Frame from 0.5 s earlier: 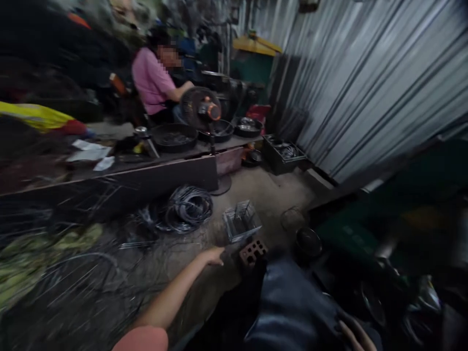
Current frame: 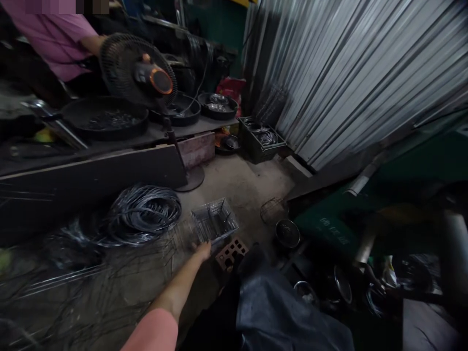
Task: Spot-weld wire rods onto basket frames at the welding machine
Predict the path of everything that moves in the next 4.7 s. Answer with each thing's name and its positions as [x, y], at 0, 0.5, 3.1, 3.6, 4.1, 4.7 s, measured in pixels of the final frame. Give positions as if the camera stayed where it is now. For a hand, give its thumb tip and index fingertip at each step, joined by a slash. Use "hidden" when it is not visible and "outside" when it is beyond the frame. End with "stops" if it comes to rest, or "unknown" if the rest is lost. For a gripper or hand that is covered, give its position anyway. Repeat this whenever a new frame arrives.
rectangular wire basket frame: [214, 222] [212, 223] hidden hidden [317, 308] [330, 278]
left hand: [217, 251]/[215, 246] [204, 204]/[199, 208] unknown

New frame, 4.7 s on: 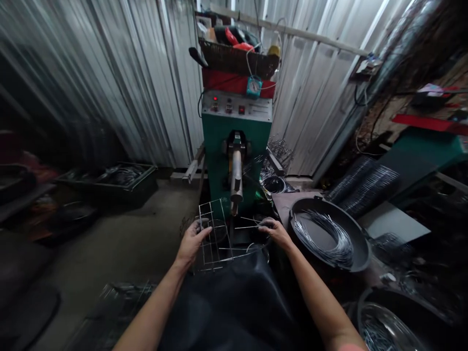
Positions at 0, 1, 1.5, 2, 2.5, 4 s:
rectangular wire basket frame: [215, 235] [223, 230] stops
pair of curved wire rods: [256, 228] [252, 218] [252, 217] [251, 217] [251, 216] [263, 221]
left hand: [213, 227]/[210, 220] [223, 221]/[221, 214] stops
right hand: [259, 228]/[258, 228] [256, 217]/[253, 217] [256, 216]/[253, 217] [255, 216]/[253, 218] [255, 216]/[253, 218] [277, 239]/[277, 235]

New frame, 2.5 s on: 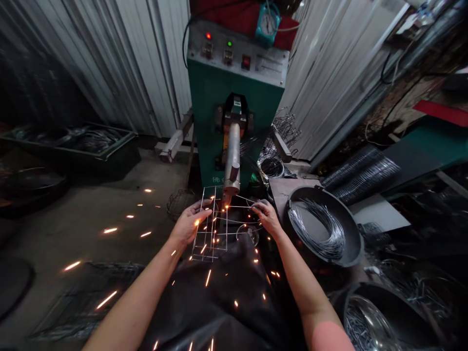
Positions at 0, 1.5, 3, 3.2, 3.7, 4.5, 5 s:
rectangular wire basket frame: [209, 225] [212, 223] [214, 222] [214, 223] [214, 223] [214, 218] [212, 216]
pair of curved wire rods: [247, 207] [258, 209] [246, 211] [246, 211] [246, 209] [246, 206] [245, 202]
right hand: [252, 207]/[250, 209] [272, 229]/[272, 224] [243, 212]/[241, 211] [243, 213]/[241, 212] unknown

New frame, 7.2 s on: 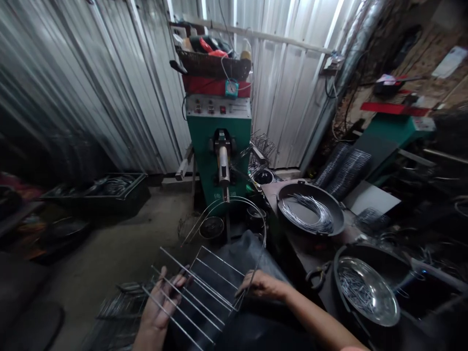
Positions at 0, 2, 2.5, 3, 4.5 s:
rectangular wire basket frame: [199, 295] hidden hidden [213, 232] [220, 217]
pair of curved wire rods: [233, 199] [249, 204] [239, 210] hidden [238, 205]
right hand: [244, 296]/[235, 299] [252, 210]/[255, 208] [242, 217]/[242, 211] unknown

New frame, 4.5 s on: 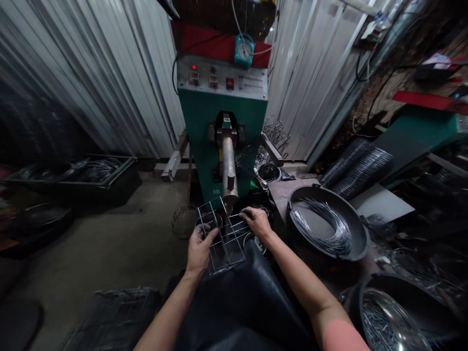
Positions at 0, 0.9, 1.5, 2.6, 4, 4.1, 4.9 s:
pair of curved wire rods: [244, 219] [245, 217] [246, 216] [244, 211] [245, 211] [245, 210] [248, 217]
left hand: [217, 228]/[211, 228] [219, 224]/[211, 224] [220, 225]/[213, 225] [215, 220]/[208, 221] [217, 214]/[209, 215] [217, 214]/[209, 216] [219, 226]/[211, 226]
right hand: [239, 212]/[238, 214] [239, 211]/[239, 213] [239, 215]/[240, 212] [235, 219]/[238, 217] [236, 212]/[238, 211] [236, 212]/[238, 211] [240, 225]/[241, 224]

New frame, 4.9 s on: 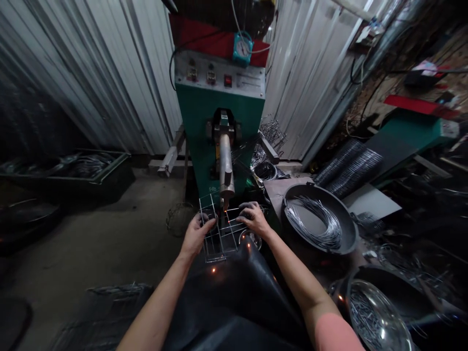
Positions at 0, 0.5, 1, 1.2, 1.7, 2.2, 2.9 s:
rectangular wire basket frame: [219, 229] [188, 274] [218, 317] [218, 336] [218, 335] [222, 324] [233, 307]
pair of curved wire rods: [244, 214] [229, 198] [203, 246] [207, 222] [221, 220] [220, 219] [226, 210]
left hand: [216, 222]/[208, 222] [143, 270]/[145, 272] [124, 272]/[123, 255] [155, 258]/[165, 225] [205, 229]/[208, 221] [207, 228]/[212, 225] [216, 217]/[221, 216]
right hand: [236, 221]/[237, 220] [256, 223]/[257, 204] [223, 249]/[218, 240] [233, 229]/[228, 224] [238, 222]/[234, 223] [232, 222]/[229, 220] [238, 215]/[233, 212]

